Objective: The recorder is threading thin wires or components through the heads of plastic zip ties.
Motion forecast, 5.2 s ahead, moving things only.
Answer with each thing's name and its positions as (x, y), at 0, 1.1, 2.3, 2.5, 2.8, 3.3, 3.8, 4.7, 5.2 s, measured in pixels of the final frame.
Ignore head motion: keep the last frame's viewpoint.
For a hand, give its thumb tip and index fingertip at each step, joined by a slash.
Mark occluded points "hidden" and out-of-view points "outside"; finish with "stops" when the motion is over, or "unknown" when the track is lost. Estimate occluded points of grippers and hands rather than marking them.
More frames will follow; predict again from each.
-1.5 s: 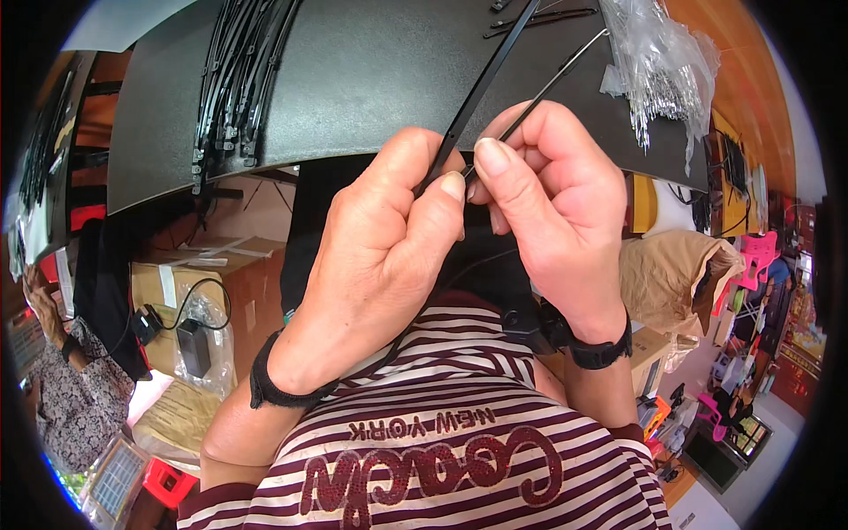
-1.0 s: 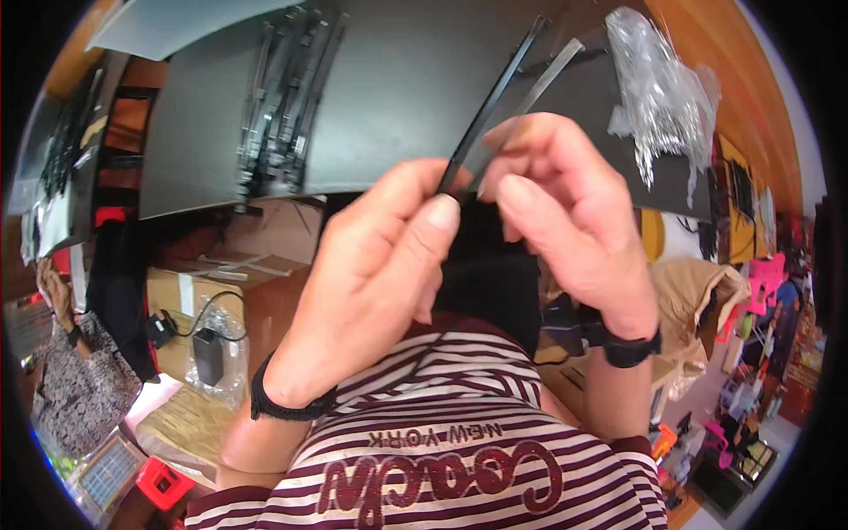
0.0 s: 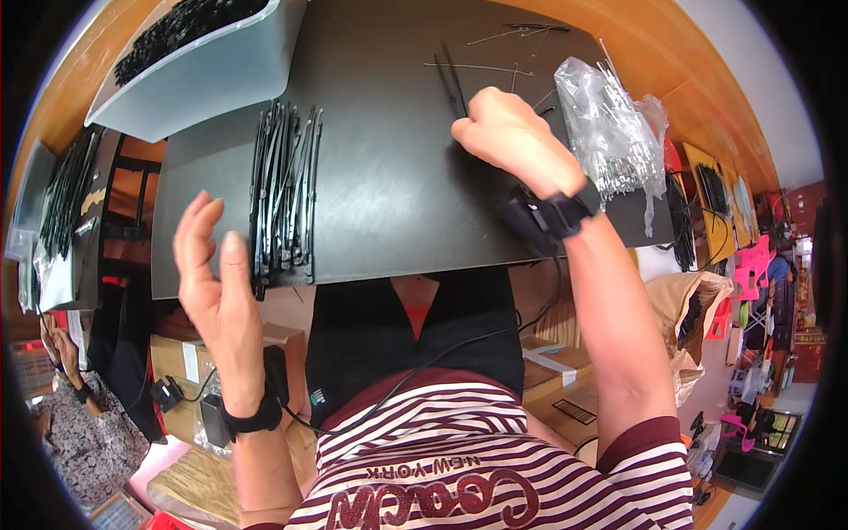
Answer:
black hinged plastic rib: (457, 93) (394, 254) (393, 278) (385, 273) (368, 254) (360, 266) (400, 276) (386, 290) (378, 291)
thin hooked metal wire: hidden hidden (436, 204) (436, 202) (436, 202) (481, 185) (484, 233) (450, 264) (447, 268)
thin hooked metal wire: hidden hidden (417, 195) (380, 170) stops
left hand: (232, 238)/(218, 205) (411, 253)/(422, 257) (403, 283)/(411, 292) (391, 268)/(402, 282) (359, 231)/(380, 248) (356, 261)/(378, 263) (409, 278)/(426, 270) (399, 289)/(411, 285) (389, 291)/(405, 285)
right hand: (475, 128)/(494, 137) (467, 122)/(479, 109) (449, 295)/(423, 254) (461, 256)/(442, 207) (509, 172)/(492, 128) (535, 159)/(537, 161) (480, 253)/(464, 253) (450, 282)/(450, 293) (447, 278)/(444, 287)

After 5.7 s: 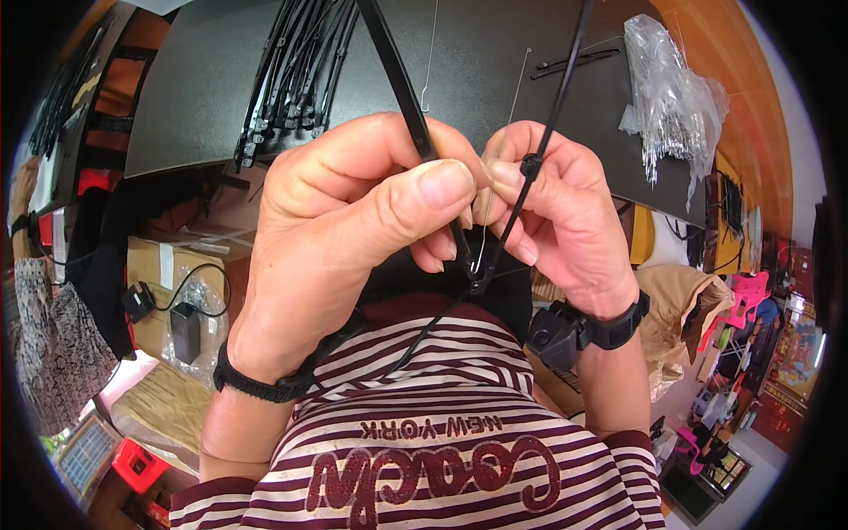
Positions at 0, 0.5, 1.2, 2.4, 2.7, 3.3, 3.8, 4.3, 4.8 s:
black hinged plastic rib: (427, 148) (451, 125) (484, 134) (490, 147) (480, 145) (485, 144) (453, 118) (255, 25) (273, 72)
black hinged plastic rib: (575, 62) (575, 62) (575, 62) (575, 62) (575, 62) (575, 62) (575, 62) (575, 62) (552, 108)
thin hooked metal wire: (501, 156) (523, 106) (529, 109) (550, 117) (546, 119) (542, 113) (516, 94) hidden hidden
left hand: (463, 162)/(472, 166) (475, 158)/(480, 169) (496, 170)/(493, 175) (484, 195)/(474, 183) (474, 188)/(464, 182) (473, 179)/(466, 191) (436, 174)/(438, 193) (253, 77)/(259, 40) (261, 95)/(262, 62)
right hand: (509, 158)/(502, 171) (513, 132)/(512, 148) (548, 138)/(535, 153) (529, 143)/(515, 140) (522, 141)/(516, 151) (515, 142)/(513, 155) (482, 133)/(481, 139) (579, 77)/(577, 58) (536, 178)/(543, 122)

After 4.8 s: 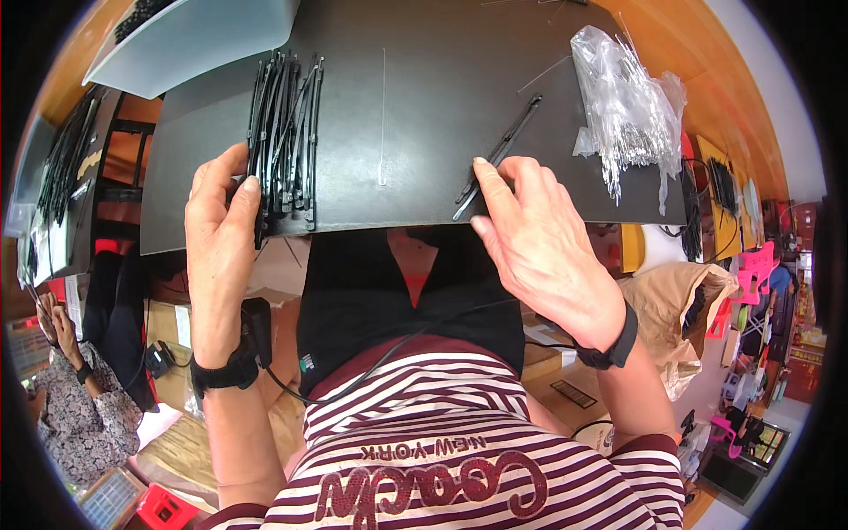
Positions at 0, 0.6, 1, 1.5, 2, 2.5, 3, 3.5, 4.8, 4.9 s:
black hinged plastic rib: (253, 166) (230, 160) stops
black hinged plastic rib: (498, 155) (490, 200) (586, 124) (419, 180) (260, 210) (351, 221) (391, 184) (379, 173) (434, 179) (436, 176)
thin hooked metal wire: (383, 117) (383, 117) (383, 117) (383, 117) (412, 144) (431, 182) (417, 227) (450, 236) (471, 165) (474, 162)
left hand: (247, 183)/(244, 151) (232, 192)/(228, 163) (225, 186)/(226, 153) (440, 247)/(429, 227) (274, 210)/(303, 226) (362, 219)/(376, 244) (398, 171)/(405, 203) (396, 183)/(400, 209) (425, 185)/(437, 199) (427, 190)/(436, 204)
right hand: (493, 223)/(491, 171) (502, 210)/(495, 195) (619, 88)/(599, 80) (434, 128)/(445, 172) (427, 268)/(414, 203) (455, 245)/(444, 222) (490, 259)/(490, 239) (456, 268)/(464, 274) (448, 239)/(450, 252) (453, 235)/(454, 247)

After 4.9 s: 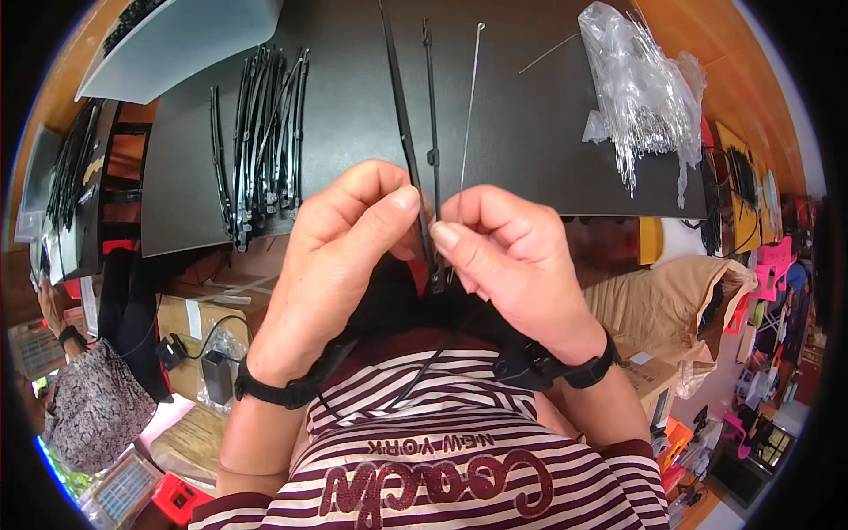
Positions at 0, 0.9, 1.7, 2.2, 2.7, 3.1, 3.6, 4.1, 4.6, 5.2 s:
black hinged plastic rib: (413, 172) (428, 176) (413, 189) (398, 199) (398, 212) (398, 219) (422, 218) (421, 217) (409, 211) (422, 209)
thin hooked metal wire: (465, 152) (507, 161) (491, 189) (475, 210) (464, 213) (458, 221) (475, 219) (482, 195) (473, 191) (503, 176)
left hand: (407, 187)/(421, 201) (430, 201)/(432, 211) (420, 219)/(425, 224) (398, 219)/(409, 228) (395, 238)/(406, 237) (387, 267)/(410, 255) (425, 251)/(433, 249) (440, 229)/(441, 243) (435, 230)/(437, 240) (437, 244)/(427, 245)
right hand: (439, 234)/(442, 246) (479, 193)/(469, 196) (483, 218)/(467, 206) (481, 229)/(462, 219) (475, 228)/(461, 232) (468, 230)/(459, 236) (473, 221)/(469, 237) (474, 211)/(460, 216) (481, 210)/(472, 217) (473, 226)/(467, 223)

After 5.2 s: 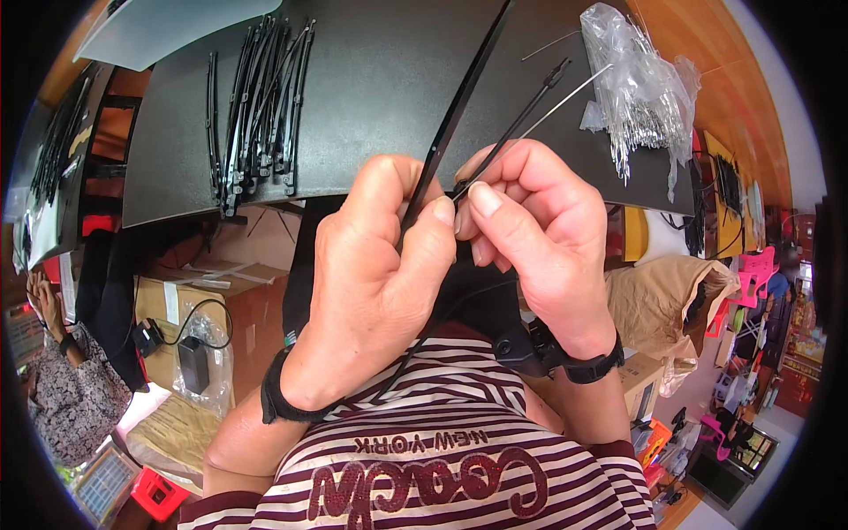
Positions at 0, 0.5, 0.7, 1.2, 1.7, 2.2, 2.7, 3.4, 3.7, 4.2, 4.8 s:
black hinged plastic rib: (428, 172) (437, 165) (450, 173) (458, 160) (205, 103) hidden hidden hidden hidden hidden hidden
black hinged plastic rib: hidden hidden hidden outside outside outside outside (424, 37) (403, 21) outside (454, 35)
thin hooked metal wire: (517, 139) (506, 134) (514, 140) (543, 133) hidden hidden hidden hidden hidden hidden hidden
thin hooked metal wire: hidden hidden hidden hidden hidden hidden hidden (377, 38) (377, 38) (377, 38) (436, 46)
left hand: (441, 210)/(430, 212) (441, 209)/(432, 214) (450, 216)/(442, 216) (454, 211)/(461, 218) (199, 153)/(196, 114) (260, 179)/(229, 128) (260, 177)/(233, 129) (282, 157)/(260, 102) (404, 186)/(383, 122) (466, 168)/(456, 109) (478, 114)/(478, 96)
right hand: (482, 190)/(474, 188) (479, 183)/(471, 194) (483, 183)/(481, 202) (486, 197)/(490, 207) outside outside outside/(495, 1) (457, 21)/(452, 16) (435, 9)/(433, 5) outside (478, 14)/(491, 21)

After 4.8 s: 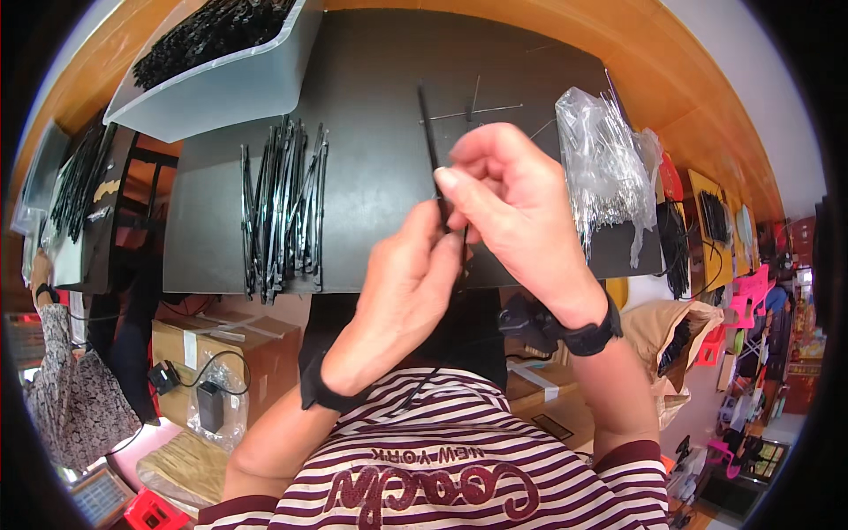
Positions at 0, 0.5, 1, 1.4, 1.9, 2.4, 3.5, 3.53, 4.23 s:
black hinged plastic rib: (440, 185) (325, 234) (338, 249) (383, 254) (447, 268) (385, 283) (384, 292) (385, 293) (408, 296)
thin hooked metal wire: (428, 175) (454, 169) (434, 253) (545, 223) (502, 226) (475, 249) (448, 280) (447, 280) (466, 274)
left hand: (458, 239)/(459, 219) (332, 246)/(353, 237) (337, 271)/(357, 274) (380, 271)/(399, 272) (433, 293)/(443, 296) (392, 287)/(397, 277) (392, 307)/(397, 300) (392, 309)/(397, 301) (419, 334)/(422, 314)
right hand: (457, 170)/(468, 170) (445, 242)/(447, 197) (432, 300)/(426, 286) (564, 217)/(567, 207) (477, 244)/(474, 247) (475, 252)/(462, 259) (455, 275)/(444, 288) (454, 276)/(445, 292) (468, 274)/(464, 291)

